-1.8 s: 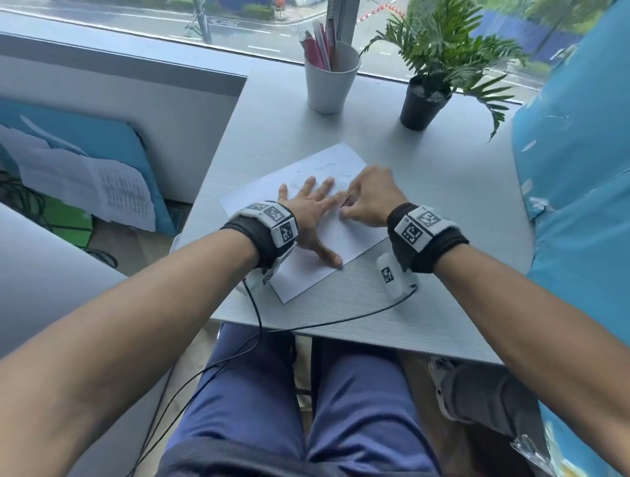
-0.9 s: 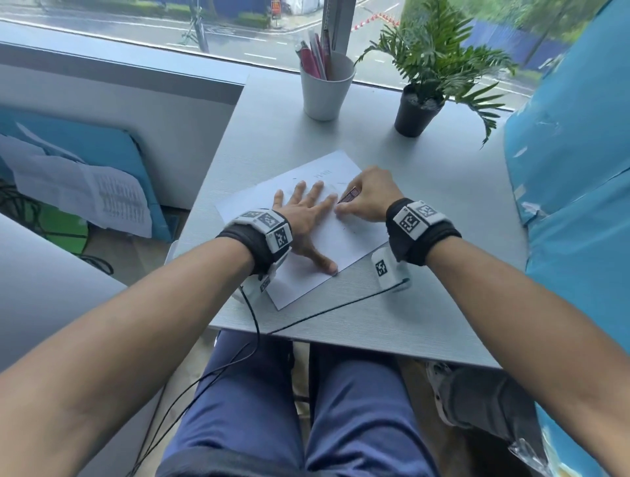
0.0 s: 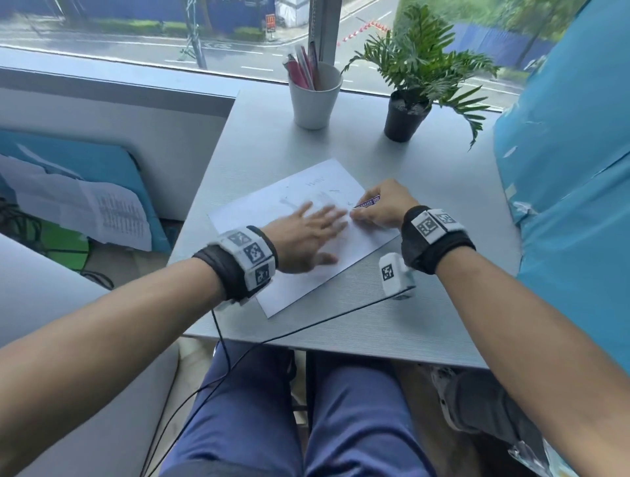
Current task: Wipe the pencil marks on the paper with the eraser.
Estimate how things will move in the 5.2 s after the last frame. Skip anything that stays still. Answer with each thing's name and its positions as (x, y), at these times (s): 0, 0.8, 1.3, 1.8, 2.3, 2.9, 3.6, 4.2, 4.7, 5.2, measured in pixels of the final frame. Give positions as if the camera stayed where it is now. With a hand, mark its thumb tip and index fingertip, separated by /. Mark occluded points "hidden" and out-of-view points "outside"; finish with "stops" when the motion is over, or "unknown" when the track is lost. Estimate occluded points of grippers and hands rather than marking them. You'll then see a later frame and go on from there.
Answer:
white paper sheet: (299, 231) (298, 228) (297, 228) (299, 229) (299, 229) (297, 229) (298, 228) (298, 227) (316, 223) (317, 222)
small eraser with blue sleeve: (366, 204) (363, 206) (355, 209) (350, 210) (369, 202) (367, 204) (359, 223) (346, 235) (364, 198) (348, 199)
left hand: (339, 258)/(347, 216) (334, 269)/(337, 204) (335, 274)/(337, 202) (337, 274)/(333, 200) (334, 276)/(332, 202) (319, 259)/(326, 208) (335, 276)/(351, 211) (335, 276)/(350, 211) (307, 252)/(308, 202) (307, 265)/(323, 198)
right hand: (351, 213)/(358, 210) (346, 218)/(351, 211) (343, 218)/(345, 215) (339, 218)/(342, 214) (353, 206)/(358, 203) (354, 211)/(358, 207) (346, 233)/(348, 229) (336, 244)/(338, 240) (359, 206)/(358, 205) (335, 212)/(339, 205)

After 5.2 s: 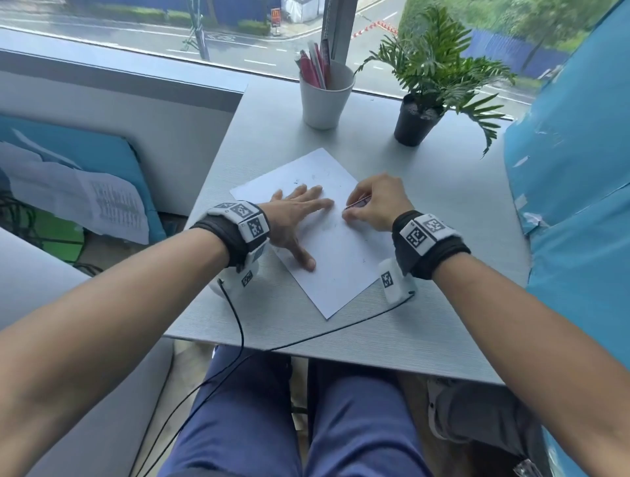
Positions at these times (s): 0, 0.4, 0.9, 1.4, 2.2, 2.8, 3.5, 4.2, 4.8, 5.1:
small eraser with blue sleeve: (357, 203) (350, 209) (354, 201) (354, 200) (336, 212) (360, 210) (347, 207) (342, 216) (349, 214) (344, 227)
left hand: (314, 270)/(331, 200) (312, 270)/(332, 198) (315, 270)/(333, 197) (317, 272)/(333, 199) (320, 273)/(329, 195) (299, 263)/(327, 194) (324, 273)/(330, 199) (323, 276)/(335, 204) stops
right hand: (343, 216)/(348, 209) (334, 221)/(337, 216) (337, 213)/(341, 211) (336, 213)/(341, 210) (326, 221)/(331, 218) (348, 220)/(353, 217) (331, 219)/(336, 217) (329, 228)/(332, 223) (335, 226)/(340, 222) (336, 236)/(339, 231)

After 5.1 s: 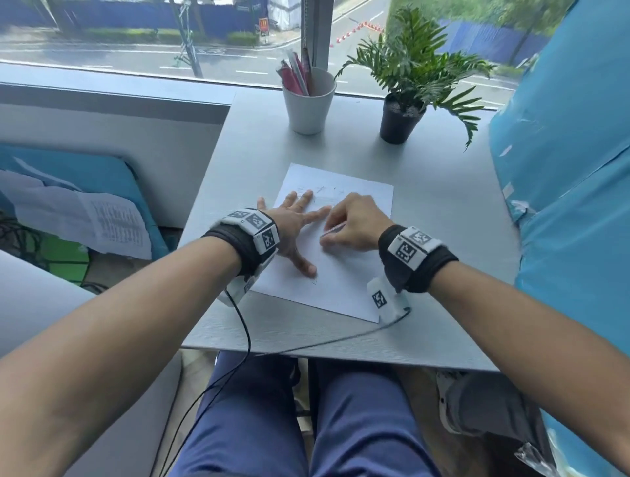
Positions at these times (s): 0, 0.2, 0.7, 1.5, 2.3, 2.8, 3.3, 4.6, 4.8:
white paper sheet: (323, 237) (325, 236) (324, 237) (324, 239) (319, 239) (320, 239) (321, 238) (304, 226) (303, 226)
small eraser with blue sleeve: (334, 228) (344, 218) (363, 215) (363, 216) (347, 204) (357, 203) (349, 225) (318, 211) (318, 229)
left hand: (315, 278)/(327, 205) (315, 279)/(328, 206) (312, 254)/(307, 197) (342, 301)/(368, 264) (339, 279)/(324, 198) (341, 278)/(327, 198) (343, 279)/(330, 199) (308, 282)/(311, 203) (311, 280)/(309, 203)
right hand: (327, 238)/(329, 232) (332, 231)/(336, 226) (352, 222)/(356, 220) (350, 228)/(355, 221) (335, 219)/(334, 216) (342, 214)/(342, 211) (338, 240)/(338, 235) (305, 223)/(306, 218) (307, 242)/(308, 238)

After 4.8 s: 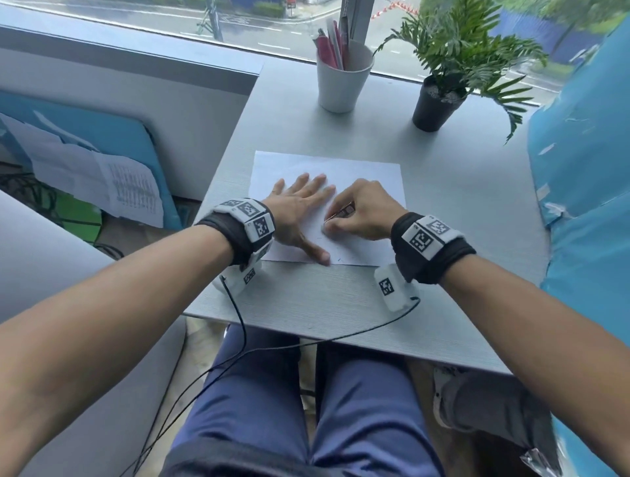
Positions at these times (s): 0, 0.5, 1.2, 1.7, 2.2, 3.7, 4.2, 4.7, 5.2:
small eraser with blue sleeve: (342, 211) (338, 213) (338, 215) (341, 214) (341, 219) (388, 198) (387, 198) (389, 197) (333, 213)
left hand: (329, 263)/(333, 183) (333, 264)/(335, 184) (333, 263)/(340, 190) (334, 266)/(339, 189) (334, 267)/(343, 195) (335, 261)/(344, 196) (349, 285)/(364, 245) (334, 247)/(342, 204) (330, 253)/(325, 187)
right hand: (329, 223)/(329, 219) (327, 219)/(329, 219) (332, 224)/(332, 223) (337, 222)/(337, 221) (335, 232)/(335, 228) (373, 204)/(377, 204) (371, 207)/(376, 205) (371, 206)/(376, 205) (325, 219)/(325, 217)

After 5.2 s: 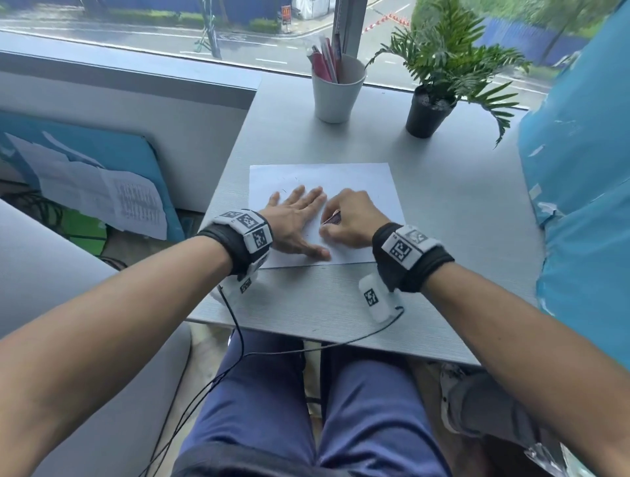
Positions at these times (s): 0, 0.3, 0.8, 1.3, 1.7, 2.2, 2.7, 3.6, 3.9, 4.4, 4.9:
small eraser with blue sleeve: (332, 218) (331, 222) (332, 210) (346, 198) (327, 217) (324, 216) (323, 212) (335, 197) (336, 189) (332, 187) (325, 188)
left hand: (331, 257)/(324, 194) (332, 255)/(323, 192) (319, 255)/(325, 193) (319, 255)/(320, 189) (317, 260)/(320, 190) (318, 260)/(320, 191) (318, 260)/(318, 187) (317, 261)/(312, 184) stops
right hand: (324, 224)/(325, 223) (324, 232)/(323, 230) (323, 218)/(324, 216) (333, 208)/(334, 207) (320, 226)/(321, 223) (318, 222)/(320, 220) (320, 220)/(321, 218) (321, 208)/(325, 205) (322, 200)/(327, 197) (317, 200)/(323, 196) (312, 199)/(317, 197)

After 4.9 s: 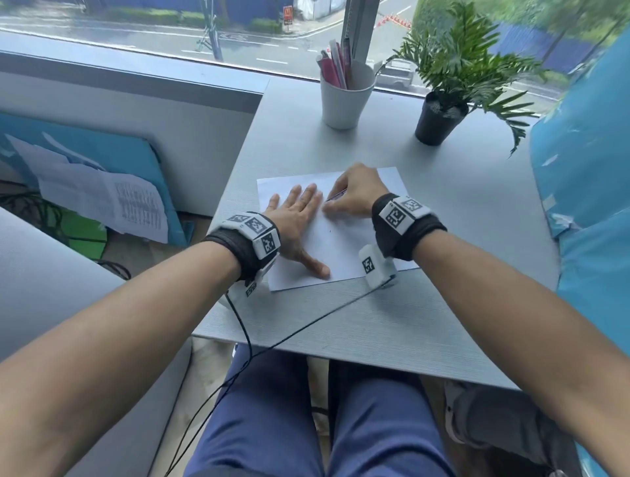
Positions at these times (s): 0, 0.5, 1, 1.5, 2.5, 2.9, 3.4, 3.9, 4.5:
white paper sheet: (338, 225) (339, 224) (350, 232) (350, 232) (350, 232) (350, 232) (350, 231) stops
small eraser with blue sleeve: (336, 198) (393, 223) (394, 223) (397, 227) (402, 233) (402, 233) (398, 232) (356, 179) (351, 192)
left hand: (330, 277)/(320, 192) (328, 250)/(311, 189) (349, 282)/(359, 242) (364, 303)/(371, 256) (363, 252)/(352, 196) (327, 217)/(298, 172) (347, 241)/(331, 181) stops
right hand: (322, 210)/(327, 207) (381, 234)/(387, 231) (380, 234)/(387, 231) (385, 240)/(392, 237) (392, 248)/(396, 243) (393, 245)/(397, 241) (393, 245)/(395, 239) (342, 187)/(347, 184) (342, 201)/(345, 197)

